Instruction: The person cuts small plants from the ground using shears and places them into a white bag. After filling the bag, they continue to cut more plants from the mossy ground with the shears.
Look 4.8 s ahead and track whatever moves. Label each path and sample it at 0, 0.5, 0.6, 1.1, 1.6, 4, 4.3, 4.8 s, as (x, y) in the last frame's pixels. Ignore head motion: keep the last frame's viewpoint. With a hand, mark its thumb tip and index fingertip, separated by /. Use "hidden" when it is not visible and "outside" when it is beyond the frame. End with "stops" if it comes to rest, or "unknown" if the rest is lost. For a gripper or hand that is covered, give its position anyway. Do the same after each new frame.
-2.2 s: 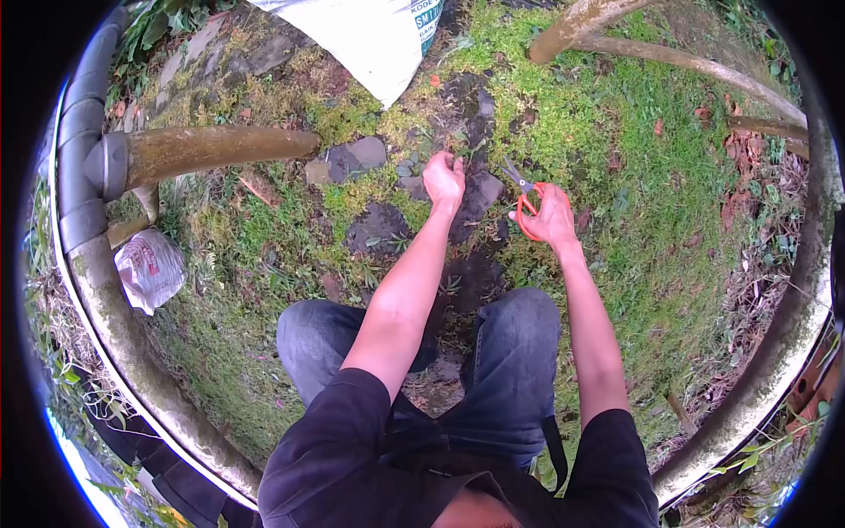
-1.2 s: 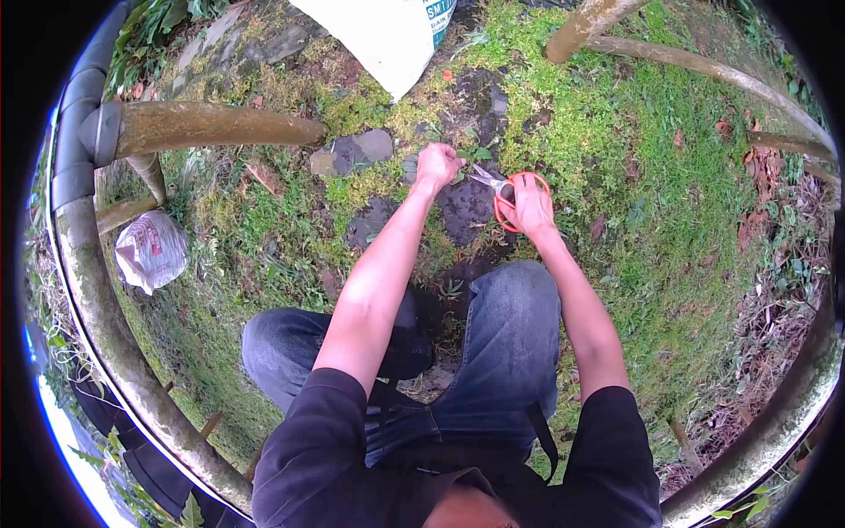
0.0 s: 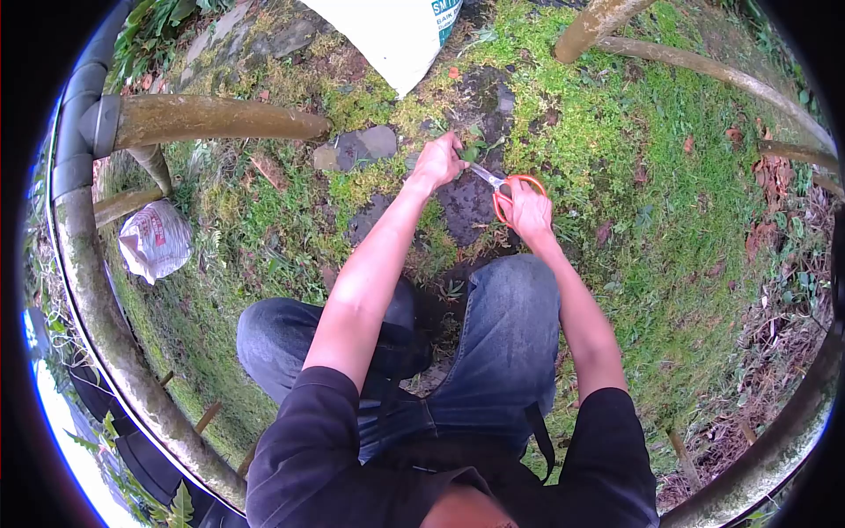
orange-handled shears: (504, 187) (513, 200) (517, 203) (521, 205) (508, 193) (541, 141) (565, 161) (575, 201)
small broad-leaved weed: (467, 153) (462, 154) (463, 156) (491, 151) (476, 149) hidden hidden hidden
left hand: (467, 165)/(460, 149) (464, 152)/(452, 147) (467, 158)/(457, 149) (488, 160)/(478, 150) (473, 161)/(462, 156) unknown
right hand: (499, 195)/(511, 180) (509, 207)/(522, 193) (513, 212)/(530, 199) (516, 214)/(533, 201) (506, 205)/(519, 189) (525, 146)/(554, 142) (547, 168)/(572, 168) (560, 204)/(580, 207)

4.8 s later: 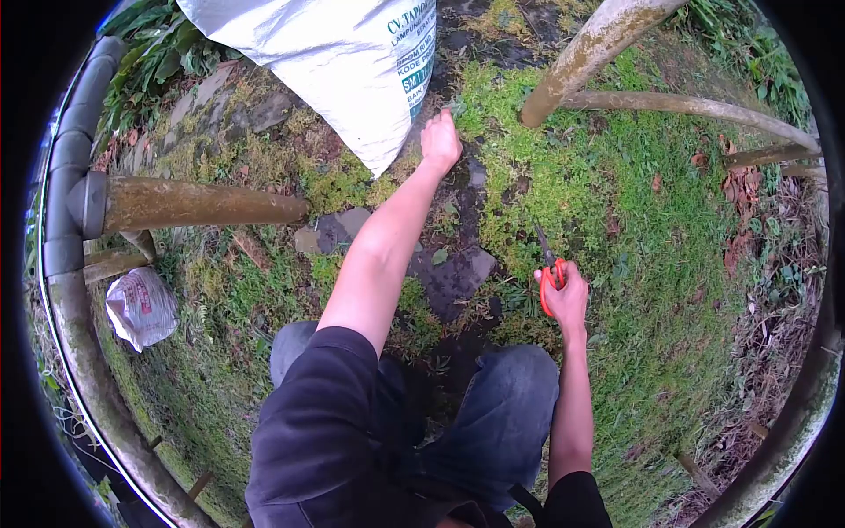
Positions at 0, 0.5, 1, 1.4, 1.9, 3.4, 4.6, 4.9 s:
orange-handled shears: (552, 268) (542, 256) (543, 257) (543, 255) (554, 263) hidden (439, 229) (434, 230)
thin pale green sprig: (457, 110) (462, 129) (458, 138) (462, 137) (496, 112) hidden hidden hidden
left hand: (456, 135)/(444, 109) (445, 140)/(445, 133) (446, 140)/(447, 135) (450, 122)/(451, 120) (464, 83)/(468, 86) unknown

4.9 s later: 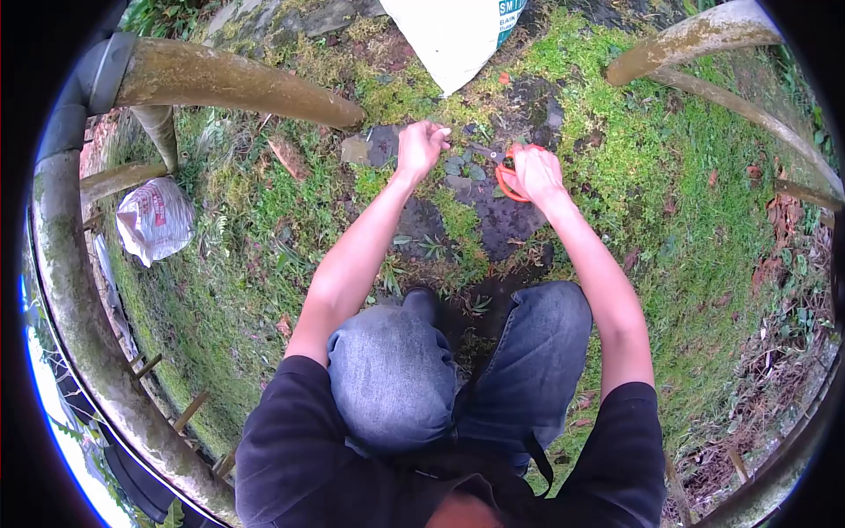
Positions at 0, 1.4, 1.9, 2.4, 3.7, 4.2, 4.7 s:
orange-handled shears: (503, 161) (560, 159) (565, 175) (571, 192) (574, 201) (570, 199) (510, 186)
small weed with roots: (452, 140) (437, 63) hidden hidden hidden hidden hidden
left hand: (445, 130)/(442, 133) (432, 48)/(436, 51) unknown
right hand: (507, 172)/(519, 155) (537, 182)/(574, 155) unknown

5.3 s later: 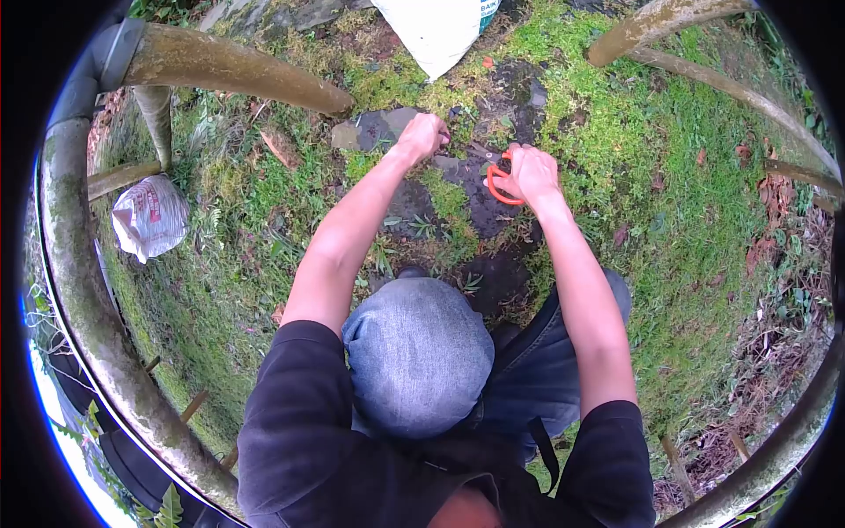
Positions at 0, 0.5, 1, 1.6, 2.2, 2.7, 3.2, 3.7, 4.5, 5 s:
orange-handled shears: (496, 162) (483, 162) (481, 163) (476, 165) (532, 134) (571, 141) (610, 149) (648, 160) (551, 245) (541, 244)
small dark sprig: (449, 136) (445, 139) (445, 134) (453, 116) (424, 66) hidden hidden hidden hidden hidden
tiny brownish weed: hidden hidden hidden hidden hidden hidden hidden (522, 225) (504, 226) (502, 227)
left hand: (445, 140)/(445, 135) (442, 140)/(439, 135) (445, 137)/(438, 130) (453, 124)/(446, 123) (425, 67)/(426, 60) unknown
right hand: (493, 181)/(517, 158) (482, 177)/(498, 156) (482, 175)/(497, 161) (481, 176)/(493, 166) (514, 144)/(547, 142) unknown

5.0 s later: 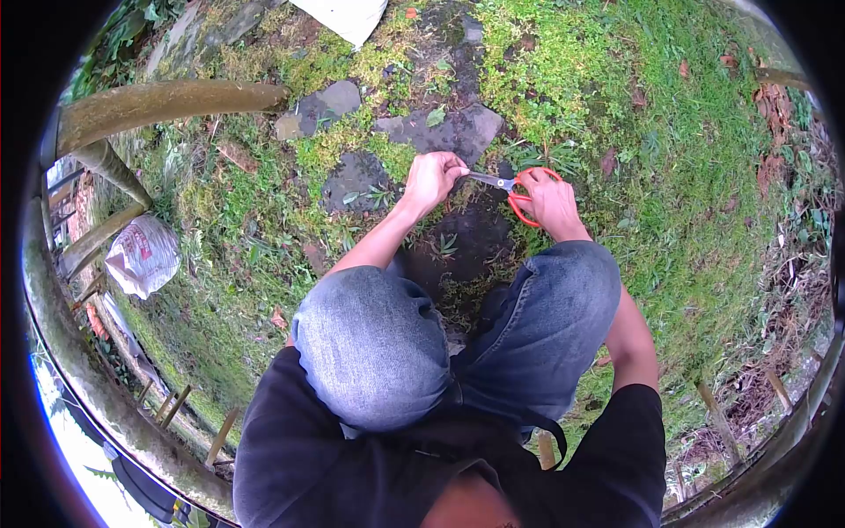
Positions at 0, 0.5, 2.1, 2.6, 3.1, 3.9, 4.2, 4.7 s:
orange-handled shears: (514, 187) (535, 194) (613, 188) (613, 212) (613, 233) (593, 229) (594, 234) (581, 214)
tiny brownish weed: (463, 177) (478, 158) hidden hidden hidden hidden hidden hidden
left hand: (464, 170)/(461, 169) (474, 152)/(475, 149) unknown
right hand: (516, 200)/(524, 179) (527, 207)/(547, 190) (595, 188)/(619, 190) unknown

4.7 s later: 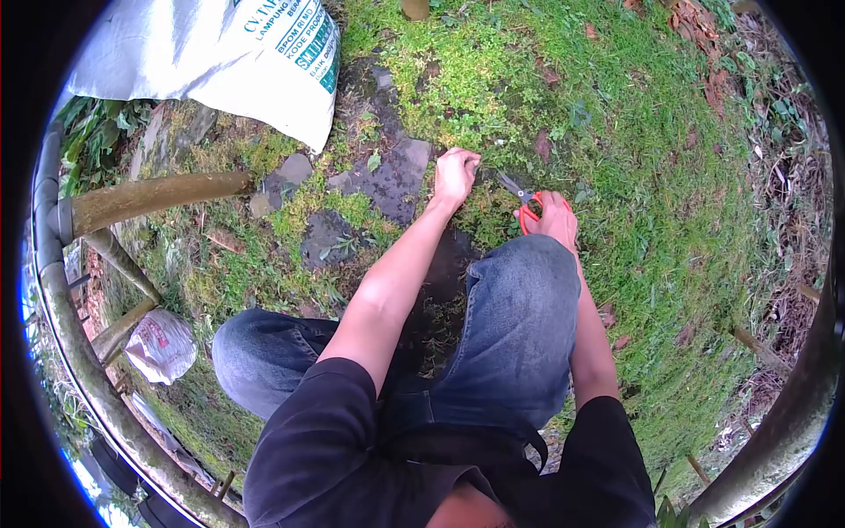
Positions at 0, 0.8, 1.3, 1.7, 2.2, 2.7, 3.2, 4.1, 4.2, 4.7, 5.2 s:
orange-handled shears: (528, 202) (517, 190) (522, 195) (518, 195) (514, 189) (515, 187) (529, 190) (557, 212) (556, 208) (557, 204) (569, 196)
narrow-leaved grass tuft: (481, 165) (485, 166) (491, 161) (482, 157) (478, 158) (478, 158) (471, 116) (505, 148) (502, 141) (511, 157) (489, 101)
left hand: (472, 161)/(477, 157) (483, 180)/(506, 145) (488, 162)/(489, 157) (482, 152)/(473, 152) (476, 163)/(471, 155) (470, 159)/(469, 158) (473, 119)/(467, 113) (505, 151)/(498, 140) (506, 146)/(498, 137) (514, 160)/(512, 150) (494, 105)/(492, 105)
right hand: (519, 214)/(541, 199) (514, 203)/(529, 185) (517, 208)/(537, 192) (515, 208)/(532, 190) (509, 199)/(524, 181) (510, 198)/(525, 183) (522, 200)/(540, 190) (539, 211)/(563, 220) (538, 208)/(561, 216) (540, 205)/(563, 214) (553, 193)/(574, 204)

